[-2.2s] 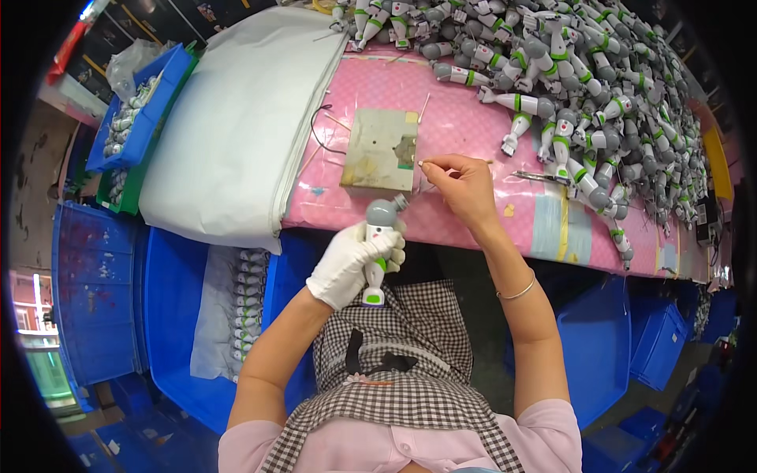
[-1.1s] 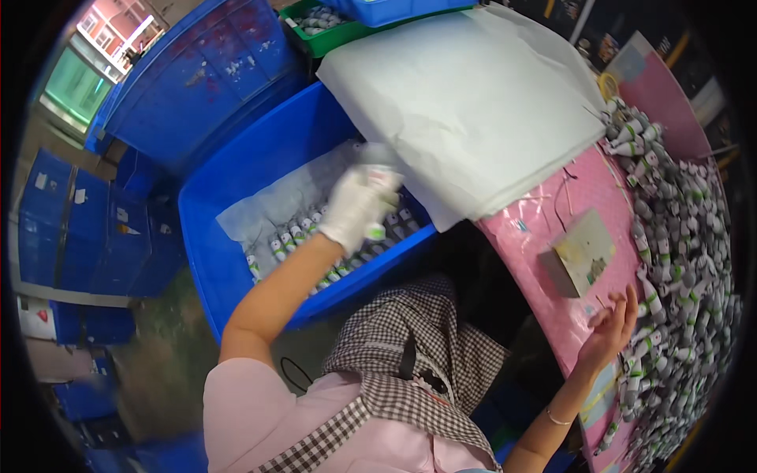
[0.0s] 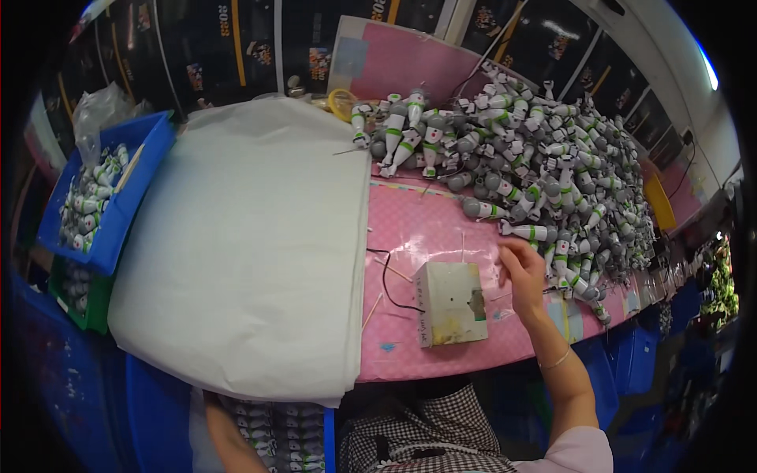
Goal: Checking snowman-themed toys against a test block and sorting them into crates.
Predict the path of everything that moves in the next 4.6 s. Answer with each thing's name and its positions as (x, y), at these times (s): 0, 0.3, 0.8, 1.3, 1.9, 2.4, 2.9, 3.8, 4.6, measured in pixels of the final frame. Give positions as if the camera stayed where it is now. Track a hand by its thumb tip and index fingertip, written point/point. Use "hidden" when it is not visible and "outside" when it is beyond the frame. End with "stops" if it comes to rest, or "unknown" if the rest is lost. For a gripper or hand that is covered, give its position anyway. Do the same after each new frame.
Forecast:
white and green snowman toy: hidden hidden (494, 201) (461, 366) (453, 373) (457, 353) (285, 440) hidden hidden
left hand: (206, 362)/(204, 364) (189, 377)/(186, 374) (376, 297)/(383, 277) (437, 329)/(476, 329) (470, 361)/(457, 353) (468, 330)/(459, 328) (299, 438)/(298, 435) (245, 462)/(241, 464) (245, 346)/(229, 322)
right hand: (501, 251)/(495, 244) (403, 139)/(412, 117) (521, 246)/(508, 224) (509, 306)/(493, 296) (477, 303)/(471, 306) (471, 301)/(469, 311) (508, 273)/(502, 241) (446, 183)/(443, 170) (423, 213)/(418, 195)

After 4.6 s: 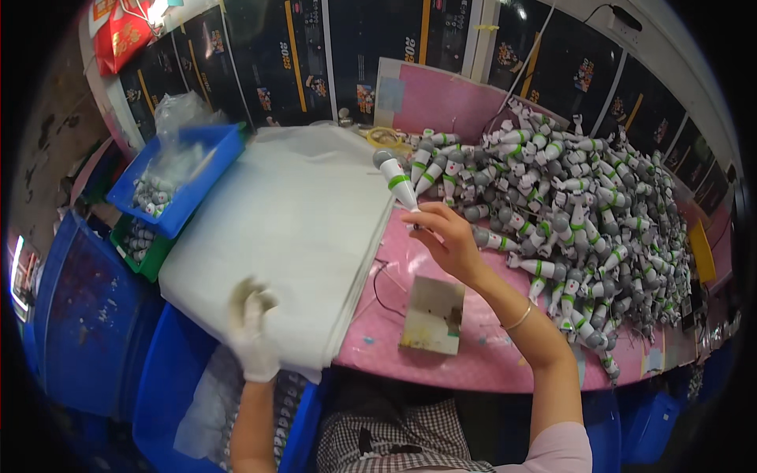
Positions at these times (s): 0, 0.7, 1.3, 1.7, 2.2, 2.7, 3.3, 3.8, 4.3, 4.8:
white and green snowman toy: (397, 182) (393, 339) (403, 349) (420, 378) (428, 392) (426, 364) (402, 381) (209, 443) hidden hidden
white and green snowman toy: (494, 240) (494, 240) (494, 240) (494, 240) (494, 240) (494, 240) (494, 240) (512, 217) (514, 225) (358, 361)
left hand: (254, 300)/(249, 284) (376, 322)/(384, 293) (381, 325)/(411, 311) (397, 341)/(437, 349) (442, 386)/(443, 378) (443, 354)/(443, 348) (421, 383)/(418, 365) (198, 425)/(198, 426) (237, 453)/(234, 462) (266, 378)/(277, 365)
right hand: (416, 231)/(409, 214) (441, 376)/(431, 353) (428, 390)/(433, 373) (484, 315)/(470, 303) (475, 323)/(468, 318) (463, 322)/(464, 320) (489, 274)/(483, 280) (508, 224)/(506, 207) (506, 233)/(504, 223) (363, 359)/(348, 359)

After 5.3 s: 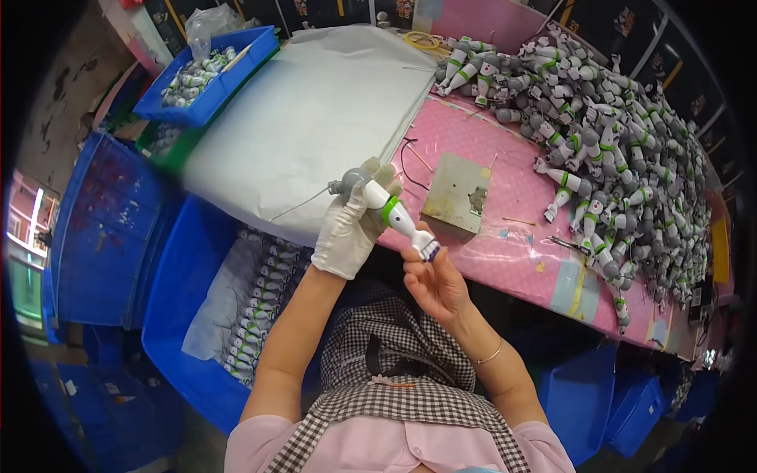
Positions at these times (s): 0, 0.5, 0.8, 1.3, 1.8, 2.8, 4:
white and green snowman toy: (388, 208) (400, 236) (432, 275) (448, 268) (446, 236) (231, 302) hidden
white and green snowman toy: (465, 74) (465, 74) (465, 74) (465, 74) (465, 74) hidden (470, 165)
left hand: (358, 183)/(373, 165) (362, 191)/(416, 194) (416, 225)/(453, 243) (463, 252)/(461, 255) (456, 219)/(455, 224) (224, 282)/(225, 286) (196, 221)/(210, 218)
right hand: (454, 245)/(416, 224) (463, 226)/(449, 224) (500, 197)/(485, 187) (483, 215)/(477, 219) (483, 207)/(480, 219) (475, 84)/(476, 84) (481, 205)/(480, 181)

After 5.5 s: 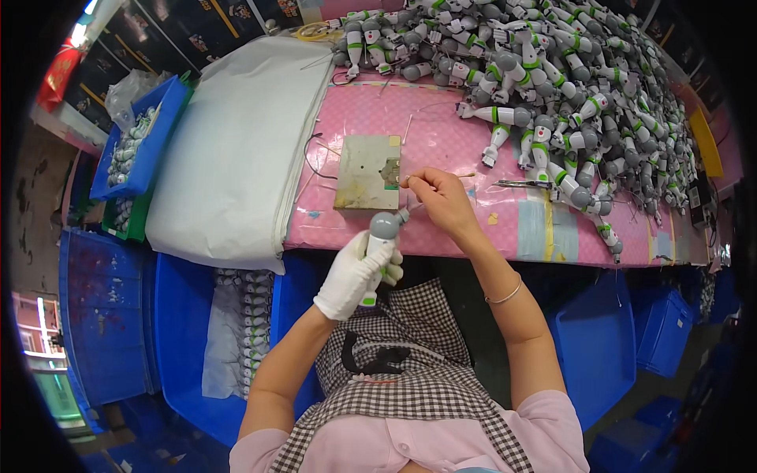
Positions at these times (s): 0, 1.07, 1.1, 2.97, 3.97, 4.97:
white and green snowman toy: (377, 257) (321, 237) (309, 242) hidden hidden hidden
white and green snowman toy: (354, 47) hidden hidden (355, 44) (345, 209) (381, 253)
left hand: (389, 243)/(392, 244) (311, 213)/(352, 200) (295, 219)/(336, 202) (210, 300)/(209, 297) (312, 176)/(360, 174) (394, 240)/(400, 239)
right hand: (413, 180)/(406, 185) (438, 135)/(423, 136) (434, 133)/(419, 131) (360, 63)/(370, 69) (406, 191)/(396, 178) (418, 176)/(411, 178)

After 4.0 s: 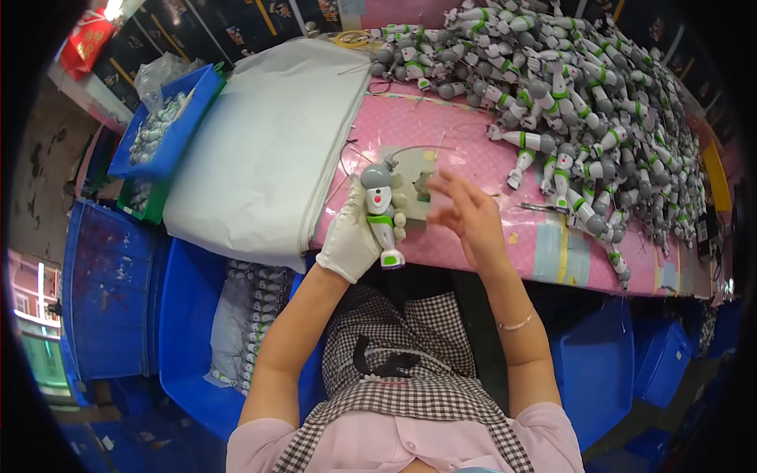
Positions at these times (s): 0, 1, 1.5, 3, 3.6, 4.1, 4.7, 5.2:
white and green snowman toy: (380, 214) (410, 260) (401, 233) (235, 295) hidden hidden hidden hidden
white and green snowman toy: (525, 140) (525, 140) (525, 140) (504, 149) (424, 181) (340, 221) (399, 271) (401, 255)
left hand: (349, 179)/(395, 183) (422, 249)/(426, 249) (412, 215)/(423, 214) (234, 287)/(239, 291) (234, 277)/(229, 278) (320, 198)/(343, 188) (369, 228)/(418, 240) (414, 247)/(412, 242)
right hand: (437, 204)/(428, 191) (447, 191)/(441, 192) (441, 193)/(442, 191) (489, 160)/(486, 153) (425, 209)/(432, 180) (364, 262)/(369, 218) (459, 189)/(446, 181) (439, 193)/(436, 191)

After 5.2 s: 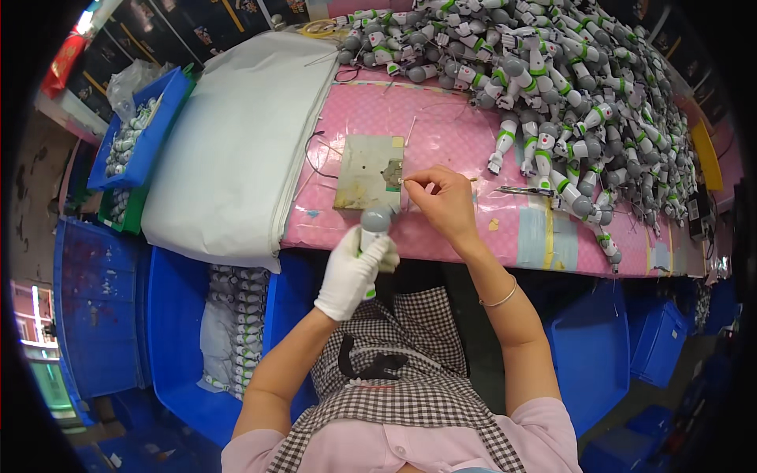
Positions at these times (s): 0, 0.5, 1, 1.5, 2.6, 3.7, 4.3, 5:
white and green snowman toy: (373, 250) (365, 226) (301, 238) (212, 327) (339, 261) (334, 259) (214, 324) (213, 344)
left hand: (387, 240)/(385, 235) (376, 204)/(386, 208) (286, 217)/(324, 201) (208, 314)/(211, 315) (364, 282)/(346, 274) (364, 275)/(339, 270) (212, 313)/(213, 317) (212, 339)/(215, 342)
right hand: (411, 182)/(409, 179) (413, 182)/(419, 180) (429, 140)/(424, 134) (426, 140)/(423, 135) (380, 255)/(380, 247) (367, 252)/(362, 248) (470, 162)/(475, 145) (501, 157)/(504, 146)

